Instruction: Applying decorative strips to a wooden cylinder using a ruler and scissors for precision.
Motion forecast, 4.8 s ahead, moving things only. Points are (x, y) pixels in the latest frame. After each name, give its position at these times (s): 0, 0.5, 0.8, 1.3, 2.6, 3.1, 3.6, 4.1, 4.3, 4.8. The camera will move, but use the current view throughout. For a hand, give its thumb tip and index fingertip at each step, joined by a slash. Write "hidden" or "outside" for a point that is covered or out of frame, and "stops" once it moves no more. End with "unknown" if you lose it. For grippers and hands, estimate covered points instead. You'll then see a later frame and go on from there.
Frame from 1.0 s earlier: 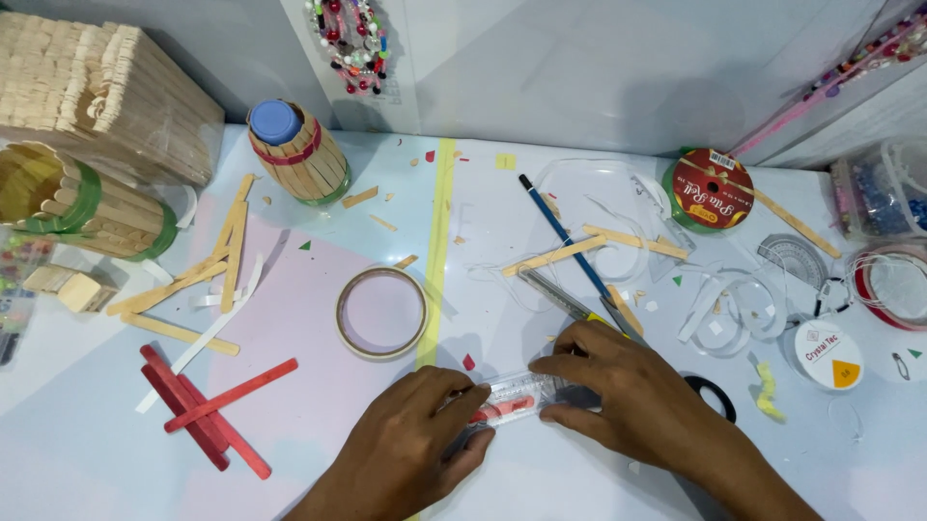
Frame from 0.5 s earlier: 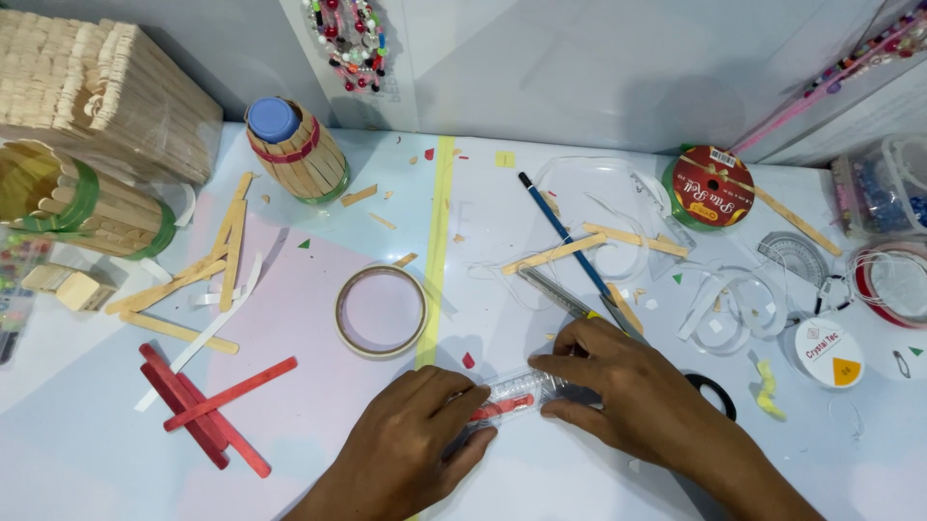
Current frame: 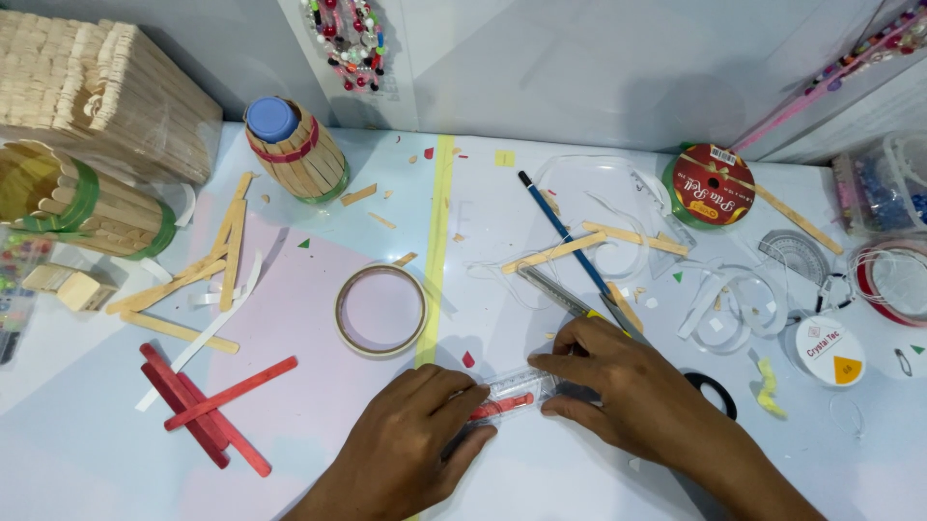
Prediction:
left hand: (496, 426)/(488, 393) (494, 426)/(486, 393) (493, 429)/(486, 392) (492, 427)/(489, 391) (499, 424)/(493, 391) (498, 424)/(492, 394) (499, 424)/(490, 402) (494, 415)/(495, 408) (492, 412)/(500, 407) (498, 417)/(504, 399)
right hand: (546, 409)/(530, 361) (546, 407)/(529, 361) (545, 408)/(529, 361) (545, 410)/(529, 366) (556, 410)/(539, 366) (554, 410)/(539, 366) (554, 410)/(539, 366) (548, 403)/(538, 364) (547, 403)/(539, 367) (612, 314)/(616, 316)

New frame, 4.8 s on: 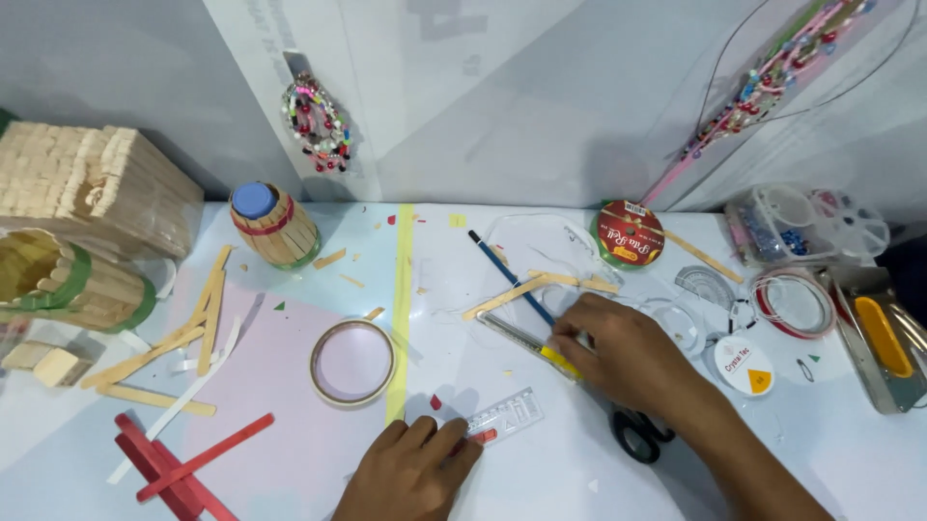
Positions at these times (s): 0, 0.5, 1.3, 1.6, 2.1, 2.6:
clear plastic ruler: (471, 430) (448, 442) stops
blue pencil: (514, 282) (521, 288) (582, 198) (640, 217) (674, 217) (671, 229)
left hand: (465, 452)/(470, 435) (472, 446)/(460, 448) (467, 436)/(457, 458) (478, 442)/(461, 466) (467, 435)/(456, 460) (466, 433)/(454, 460)
right hand: (557, 348)/(561, 350) (568, 329)/(567, 331) (586, 186)/(592, 177) (639, 203)/(641, 184) (680, 198)/(681, 200) (671, 211)/(668, 215)

